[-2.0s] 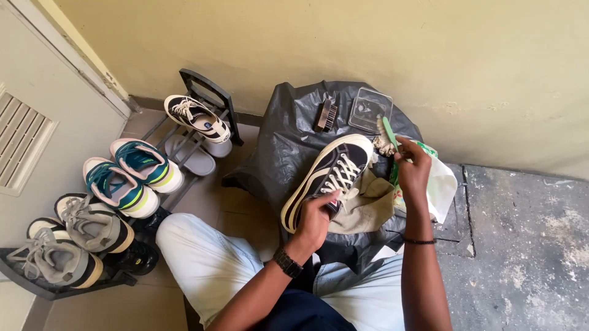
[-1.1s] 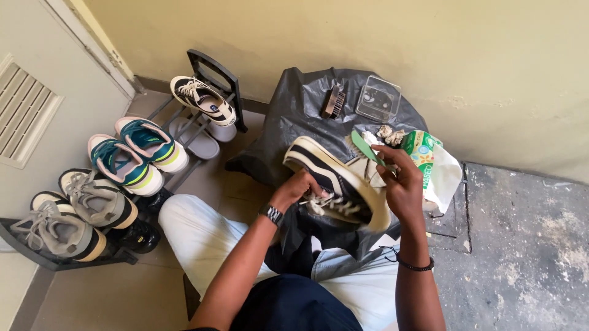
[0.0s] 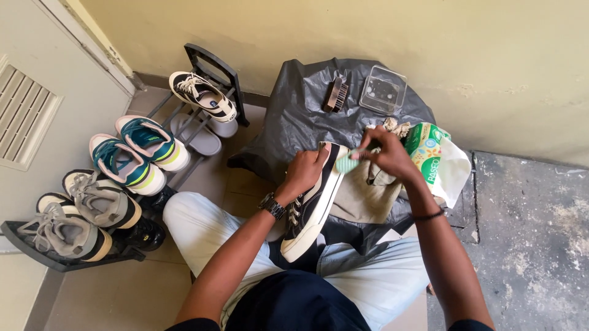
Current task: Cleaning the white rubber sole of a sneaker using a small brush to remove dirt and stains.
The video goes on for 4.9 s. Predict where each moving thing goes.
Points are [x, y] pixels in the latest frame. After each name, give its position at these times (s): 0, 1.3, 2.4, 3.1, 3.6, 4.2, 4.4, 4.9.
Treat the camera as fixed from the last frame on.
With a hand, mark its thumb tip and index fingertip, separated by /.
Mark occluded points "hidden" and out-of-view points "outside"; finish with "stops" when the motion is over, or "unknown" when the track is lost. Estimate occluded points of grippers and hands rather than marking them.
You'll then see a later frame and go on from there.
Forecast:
black sneaker with white rubber sole: [315, 204] [315, 206] [318, 206] [331, 197] stops
small green brush: [352, 161] [340, 180] [348, 150] [352, 185] [348, 142] [353, 137] [349, 150] [349, 138]
left hand: [328, 148]/[315, 173] [322, 147]/[317, 173] [321, 145]/[315, 172] [333, 139]/[324, 164] [331, 140]/[331, 161] stops
right hand: [353, 161]/[359, 151] [348, 177]/[354, 180] [348, 164]/[343, 150] [345, 202]/[352, 184] [340, 157]/[342, 150] [344, 161]/[348, 146] [341, 172]/[345, 157] [343, 155]/[347, 143]

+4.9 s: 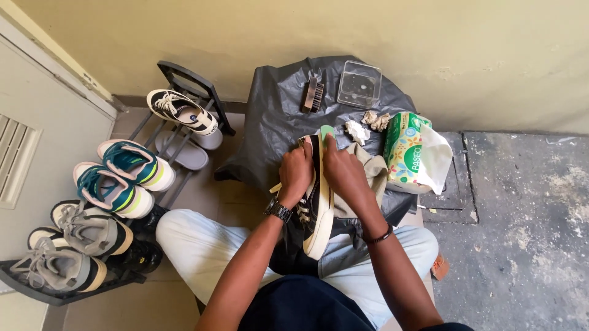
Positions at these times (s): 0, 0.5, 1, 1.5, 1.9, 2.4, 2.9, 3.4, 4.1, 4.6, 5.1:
small green brush: [327, 138] [327, 174] [328, 196] [326, 146] [328, 162] [326, 195] [323, 170] [325, 134] [322, 138] [326, 161] [331, 209]
right hand: [322, 156]/[326, 143] [330, 208]/[329, 179] [345, 233]/[328, 195] [326, 176]/[324, 151] [331, 193]/[332, 162] [342, 232]/[328, 192] [329, 204]/[324, 174] [327, 156]/[326, 134] [322, 161]/[324, 138] [330, 191]/[327, 162] [344, 249]/[332, 207]

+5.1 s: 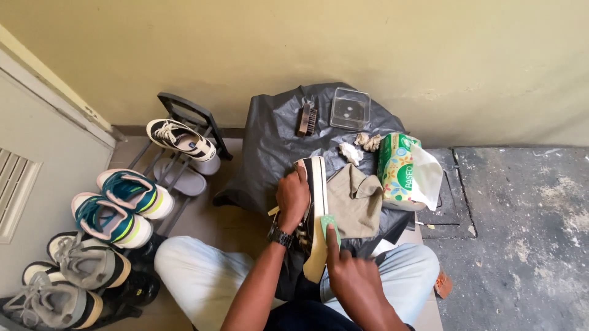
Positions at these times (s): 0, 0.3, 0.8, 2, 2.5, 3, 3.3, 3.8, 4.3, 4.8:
small green brush: [329, 228] [322, 158] hidden [320, 156] [322, 205] [321, 167] [320, 170] [321, 180] [318, 221] [312, 178]
right hand: [345, 268]/[330, 226] [321, 184]/[322, 163] [317, 157]/[320, 156] [322, 178]/[320, 158] [327, 234]/[324, 207] [322, 192]/[321, 168] [322, 198]/[320, 173] [322, 208]/[322, 180] [339, 257]/[319, 218] [318, 199]/[312, 179]

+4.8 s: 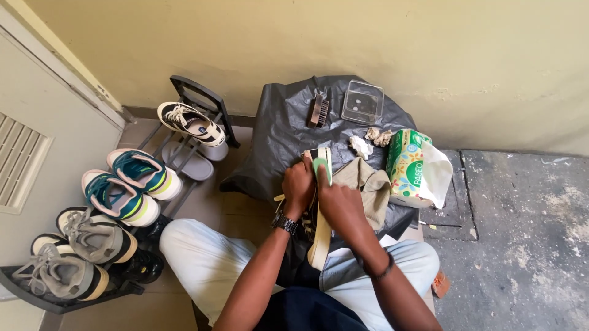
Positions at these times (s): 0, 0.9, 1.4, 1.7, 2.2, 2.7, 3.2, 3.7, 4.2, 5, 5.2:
small green brush: [321, 169] [324, 145] [323, 154] [317, 214] [329, 147] [338, 206] [335, 153] [338, 166] [335, 205] [359, 203] [359, 203]
right hand: [326, 190]/[321, 171] [325, 161]/[324, 148] [328, 177]/[326, 161] [342, 253]/[322, 213] [330, 168]/[328, 149] [343, 247]/[335, 215] [328, 179]/[328, 155] [333, 196]/[331, 170] [339, 249]/[329, 211] [362, 157]/[365, 148] [356, 151]/[357, 140]

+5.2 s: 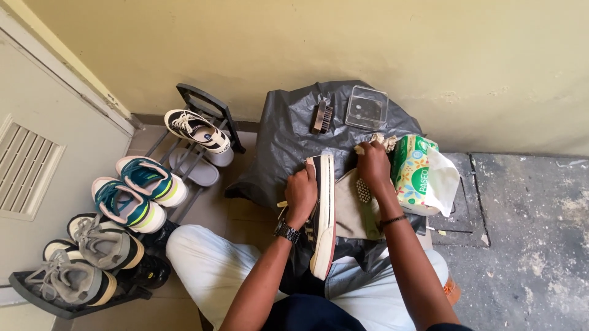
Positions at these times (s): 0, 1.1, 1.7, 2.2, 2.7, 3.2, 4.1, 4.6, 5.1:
crumpled white tissue: [361, 149] [326, 180] [323, 226] [348, 211] [332, 152] [326, 162] [336, 163] [326, 158] [319, 205]
right hand: [360, 156]/[361, 145] [331, 186]/[322, 184] [329, 237]/[322, 225] [357, 210]/[352, 206] [337, 154]/[330, 147] [334, 168]/[323, 166] [342, 162]/[333, 162] [330, 156]/[323, 159] [332, 212]/[317, 214]

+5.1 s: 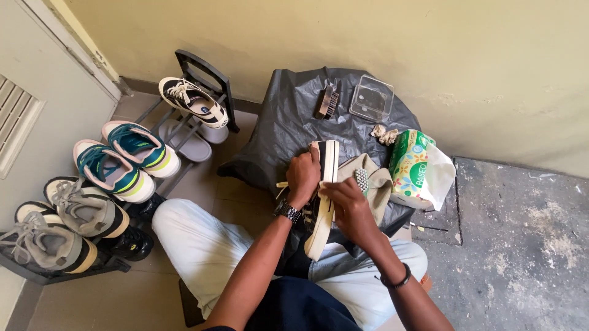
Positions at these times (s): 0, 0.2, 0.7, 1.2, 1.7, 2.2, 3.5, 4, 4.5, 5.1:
crumpled white tissue: [322, 187] [322, 204] [324, 216] [323, 217] [340, 213] [348, 212] [331, 171] [332, 139] [323, 186] [331, 138]
right hand: [333, 195]/[319, 195] [333, 213]/[317, 214] [337, 230]/[321, 220] [335, 230]/[321, 221] [345, 217]/[335, 206] [345, 221]/[348, 199] [335, 170]/[326, 170] [333, 140]/[328, 139] [327, 185]/[321, 185] [326, 140]/[331, 139]

